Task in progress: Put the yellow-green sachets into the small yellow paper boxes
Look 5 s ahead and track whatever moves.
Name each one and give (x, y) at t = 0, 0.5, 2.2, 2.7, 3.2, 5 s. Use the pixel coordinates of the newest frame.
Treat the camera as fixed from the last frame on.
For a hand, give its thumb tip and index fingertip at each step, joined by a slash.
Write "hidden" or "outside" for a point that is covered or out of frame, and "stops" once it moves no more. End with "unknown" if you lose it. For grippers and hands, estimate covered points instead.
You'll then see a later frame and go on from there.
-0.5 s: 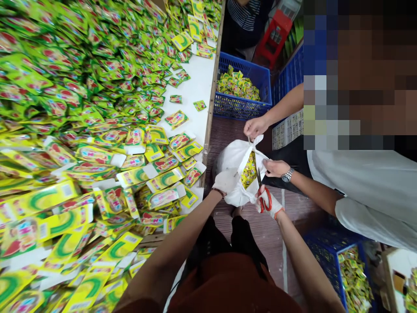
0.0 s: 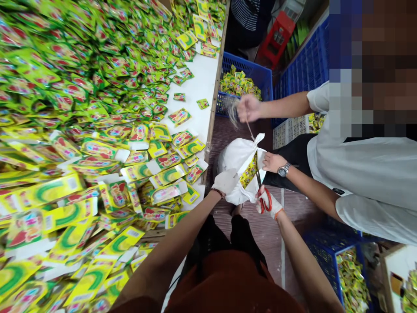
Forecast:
red-handled scissors: (262, 190) (264, 189) (262, 211) (260, 188) (258, 169) (264, 164)
left hand: (236, 177)/(235, 177) (240, 179)/(235, 177) (241, 182)/(239, 180) (228, 186)/(230, 185) (227, 186)/(229, 185) (255, 143)/(255, 145)
right hand: (260, 166)/(264, 165) (262, 184)/(258, 196) (252, 211)/(259, 212) unknown

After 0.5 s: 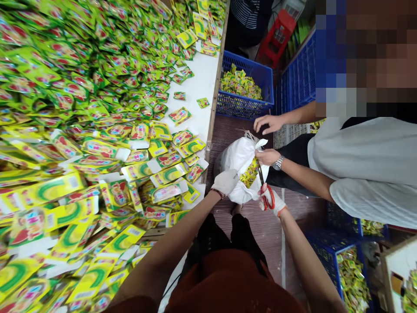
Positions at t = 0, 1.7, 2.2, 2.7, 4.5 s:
red-handled scissors: (265, 189) (262, 210) (260, 187) (259, 169) (264, 163)
left hand: (241, 178)/(236, 176) (242, 181)/(240, 179) (229, 185)/(230, 184) (227, 185)/(230, 184) (256, 142)/(256, 144)
right hand: (262, 183)/(258, 195) (253, 210)/(259, 211) unknown

